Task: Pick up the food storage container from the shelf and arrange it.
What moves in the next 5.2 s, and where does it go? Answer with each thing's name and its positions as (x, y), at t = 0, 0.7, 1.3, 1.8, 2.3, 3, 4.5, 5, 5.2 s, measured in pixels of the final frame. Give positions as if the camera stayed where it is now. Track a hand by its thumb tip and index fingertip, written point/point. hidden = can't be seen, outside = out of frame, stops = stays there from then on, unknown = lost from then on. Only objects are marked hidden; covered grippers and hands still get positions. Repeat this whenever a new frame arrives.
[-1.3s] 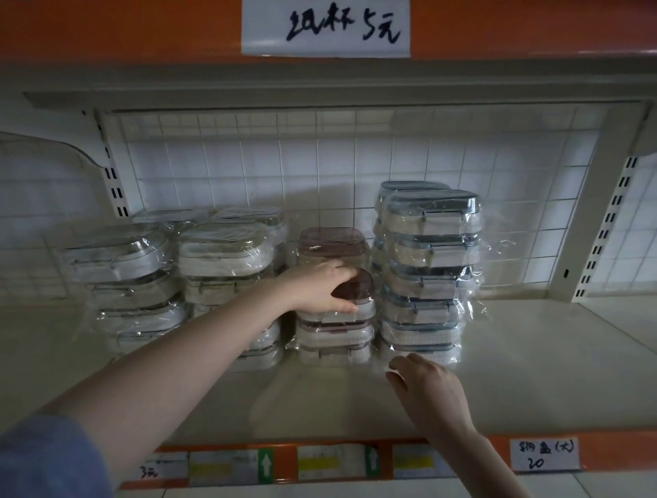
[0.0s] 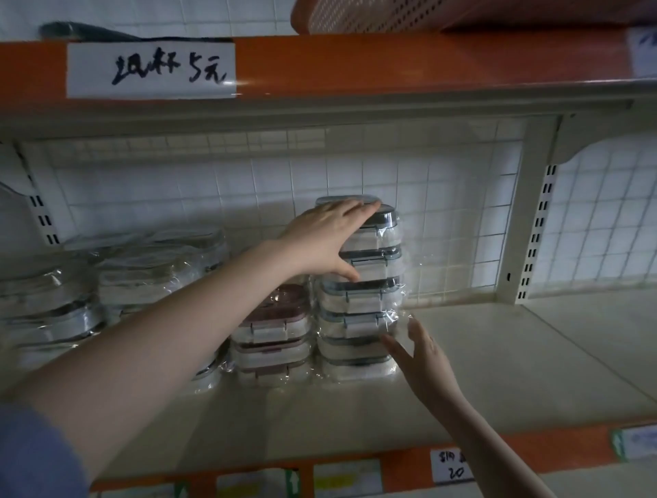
left hand: (362, 278)/(379, 194) (336, 268)/(379, 198) (353, 270)/(384, 197) (353, 267)/(381, 198) (360, 259)/(371, 199) (385, 239)/(353, 204) (376, 217)/(339, 217) (379, 216)/(335, 203) (373, 219)/(338, 196)
right hand: (381, 337)/(405, 314) (373, 321)/(384, 320) (378, 297)/(378, 296) (376, 299)/(376, 296) (367, 340)/(372, 301) (372, 352)/(379, 314) (367, 338)/(373, 311) (381, 321)/(390, 285) (373, 298)/(382, 295)

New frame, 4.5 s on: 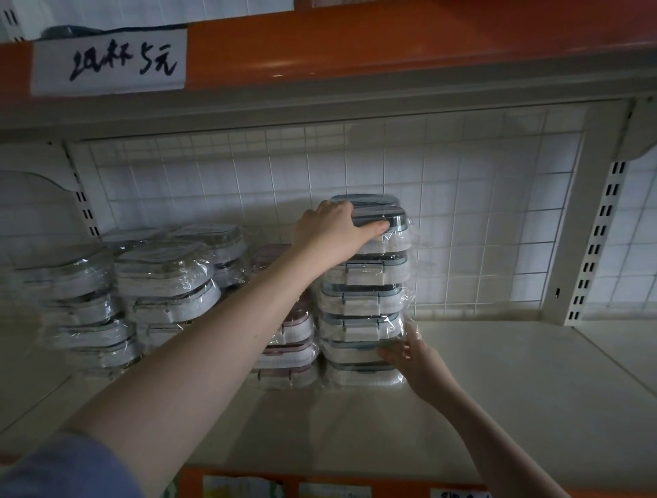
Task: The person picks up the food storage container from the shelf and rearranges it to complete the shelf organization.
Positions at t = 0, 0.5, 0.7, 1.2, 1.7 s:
left hand: (387, 220)/(351, 219) (387, 219)/(346, 203) (381, 222)/(348, 196) (375, 227)/(350, 210) (376, 227)/(346, 207)
right hand: (377, 350)/(387, 321) (387, 335)/(406, 294) (381, 308)/(392, 305) (387, 304)/(397, 308) (389, 304)/(389, 300)

